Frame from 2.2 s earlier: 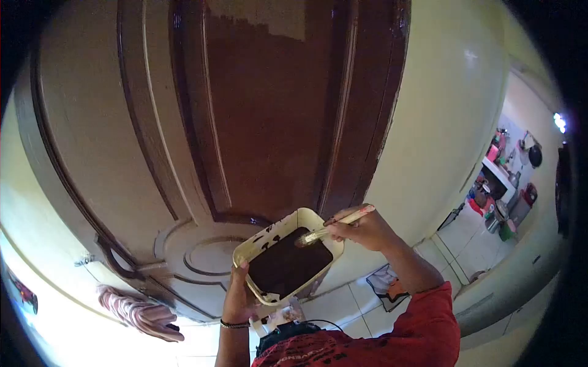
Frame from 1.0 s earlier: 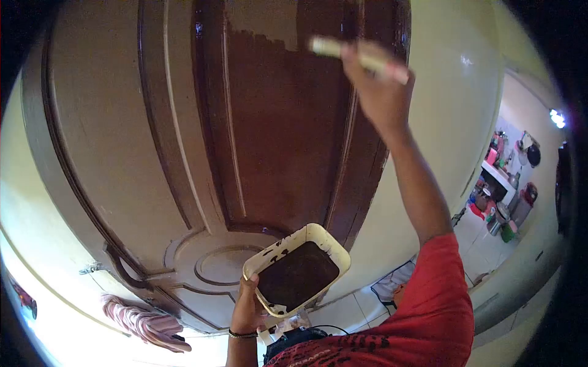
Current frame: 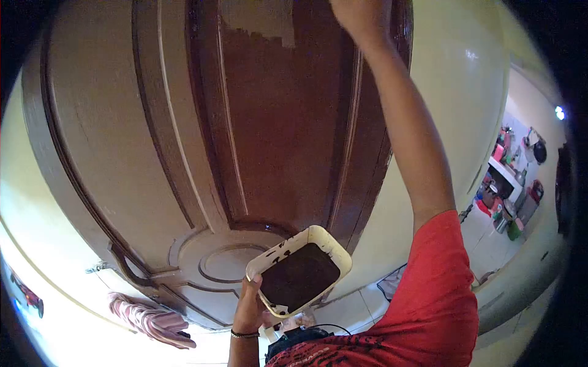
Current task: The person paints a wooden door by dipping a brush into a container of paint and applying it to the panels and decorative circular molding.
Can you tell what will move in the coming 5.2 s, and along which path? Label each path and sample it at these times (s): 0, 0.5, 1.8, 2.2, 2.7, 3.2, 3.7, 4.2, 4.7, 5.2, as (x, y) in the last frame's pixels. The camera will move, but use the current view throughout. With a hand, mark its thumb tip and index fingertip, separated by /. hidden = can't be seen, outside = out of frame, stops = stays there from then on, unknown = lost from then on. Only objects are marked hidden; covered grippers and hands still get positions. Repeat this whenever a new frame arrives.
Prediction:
cream plastic paint tub: (299, 272) (300, 272) (300, 275) (299, 277) (299, 276) (298, 276) (297, 276) (298, 276) (298, 292) (318, 295)
wooden-handled paintbrush: (353, 31) outside outside (312, 89) (299, 28) outside outside outside (327, 282) (333, 285)
left hand: (257, 276)/(263, 265) (257, 275)/(263, 266) (257, 279)/(262, 268) (257, 282)/(261, 272) (257, 280)/(262, 269) (253, 276)/(259, 267) (254, 276)/(261, 265) (253, 279)/(262, 267) (263, 292)/(274, 284) (288, 300)/(283, 292)
right hand: outside outside outside (296, 83)/(308, 72) (284, 32)/(293, 22) outside outside outside (321, 289)/(327, 278) (329, 290)/(329, 282)

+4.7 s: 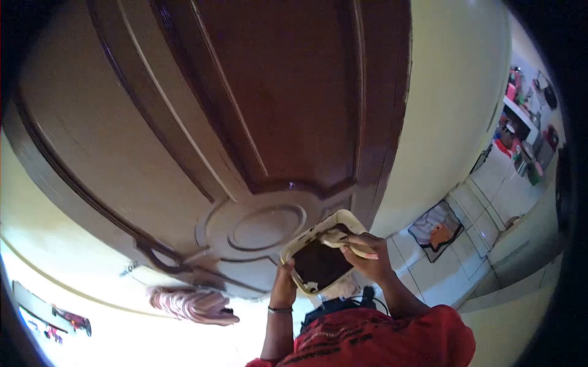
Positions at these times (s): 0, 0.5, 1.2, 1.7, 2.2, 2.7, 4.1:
cream plastic paint tub: (322, 253) (341, 254) (340, 259) (335, 252) (334, 248) (337, 244) (358, 226)
wooden-handled paintbrush: (346, 243) (354, 244) (345, 241) (351, 231) (355, 235) (372, 235) (385, 219)
left hand: (286, 259)/(297, 249) (312, 264)/(307, 255) (317, 275)/(305, 267) (312, 267)/(301, 258) (311, 260)/(304, 252) (309, 258)/(305, 248) (331, 233)/(326, 226)
right hand: (342, 250)/(346, 239) (351, 249)/(350, 241) (344, 252)/(338, 239) (347, 238)/(346, 227) (351, 243)/(352, 231) (368, 240)/(369, 231) (380, 225)/(381, 224)

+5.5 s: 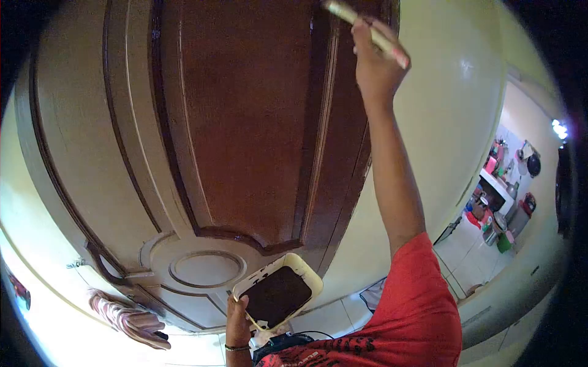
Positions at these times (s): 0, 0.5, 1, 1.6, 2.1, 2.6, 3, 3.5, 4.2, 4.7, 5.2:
wooden-handled paintbrush: (364, 29) (349, 48) (342, 34) (359, 22) (348, 2) outside outside outside outside outside (307, 56)
right hand: (352, 26)/(357, 25) (338, 44)/(347, 37) (332, 35)/(339, 26) (352, 16)/(357, 15) (338, 3)/outside outside outside outside outside outside (297, 55)/(309, 44)

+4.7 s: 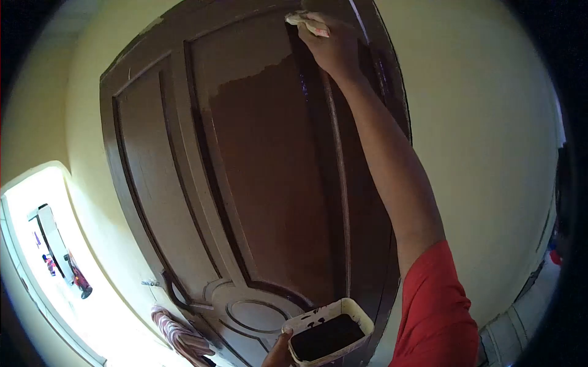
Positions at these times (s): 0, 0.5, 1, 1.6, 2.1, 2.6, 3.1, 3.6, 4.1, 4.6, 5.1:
cream plastic paint tub: (327, 333) (327, 333) (324, 343) (315, 349) (304, 348) (303, 349) (311, 344) (327, 345) (347, 342) (364, 337) (380, 321)
wooden-handled paintbrush: (306, 23) (337, 123) (360, 257) (361, 318) (325, 344) (312, 346) (333, 335) (357, 343) (380, 335) (396, 332) (429, 284)
right hand: (299, 24)/(303, 13) (329, 124)/(336, 113) (355, 264)/(361, 255) (358, 320)/(363, 314) (319, 349)/(324, 341) (304, 351)/(308, 343) (327, 340)/(331, 333) (349, 346)/(353, 346) (375, 335)/(375, 333) (391, 338)/(393, 333) (426, 295)/(426, 285)

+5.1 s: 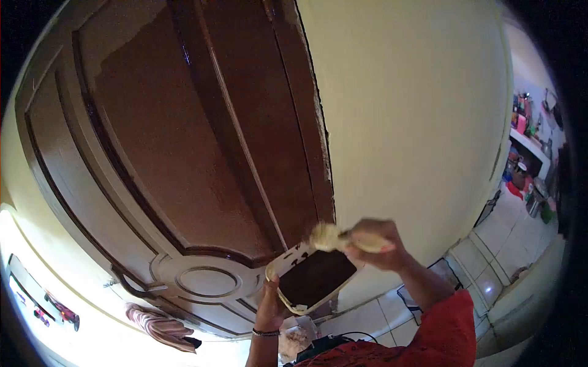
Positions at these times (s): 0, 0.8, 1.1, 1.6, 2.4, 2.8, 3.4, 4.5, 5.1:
wooden-handled paintbrush: (349, 239) (342, 16) (352, 12) (364, 13) (357, 24) hidden hidden hidden hidden
left hand: (274, 276)/(283, 267) (265, 286)/(278, 275) (266, 284)/(276, 274) (268, 281)/(280, 271) stops
right hand: (347, 252)/(345, 241) (332, 13)/(337, 9) (336, 4)/(337, 8) (334, 3)/(332, 8) (343, 14)/(342, 21) outside outside outside/(333, 9) (320, 1)/(332, 13)

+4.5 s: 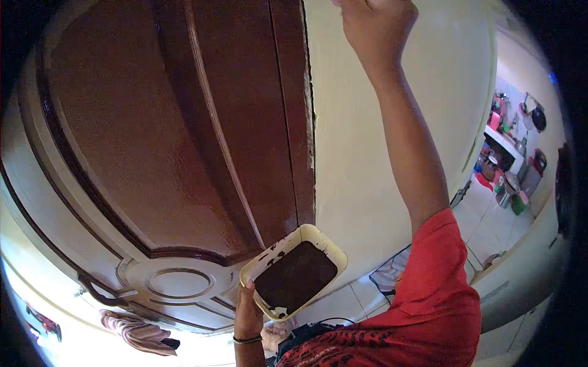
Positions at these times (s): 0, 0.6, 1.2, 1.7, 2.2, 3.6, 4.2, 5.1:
cream plastic paint tub: (294, 272) (293, 271) (293, 270) (290, 278) (290, 278) (182, 318) (171, 319) (170, 324)
wooden-handled paintbrush: hidden hidden (405, 10) (304, 231) (304, 286) (172, 292) (154, 286) (157, 292)
left hand: (247, 281)/(258, 269) (246, 280)/(256, 268) (244, 280)/(257, 268) (246, 281)/(255, 270) (249, 282)/(255, 271) (153, 322)/(163, 313) (145, 319)/(157, 312) (146, 325)/(154, 316)
right hand: outside outside outside (289, 253)/(299, 234) (306, 299)/(311, 288) (171, 302)/(170, 292) (158, 293)/(150, 284) (161, 299)/(153, 291)

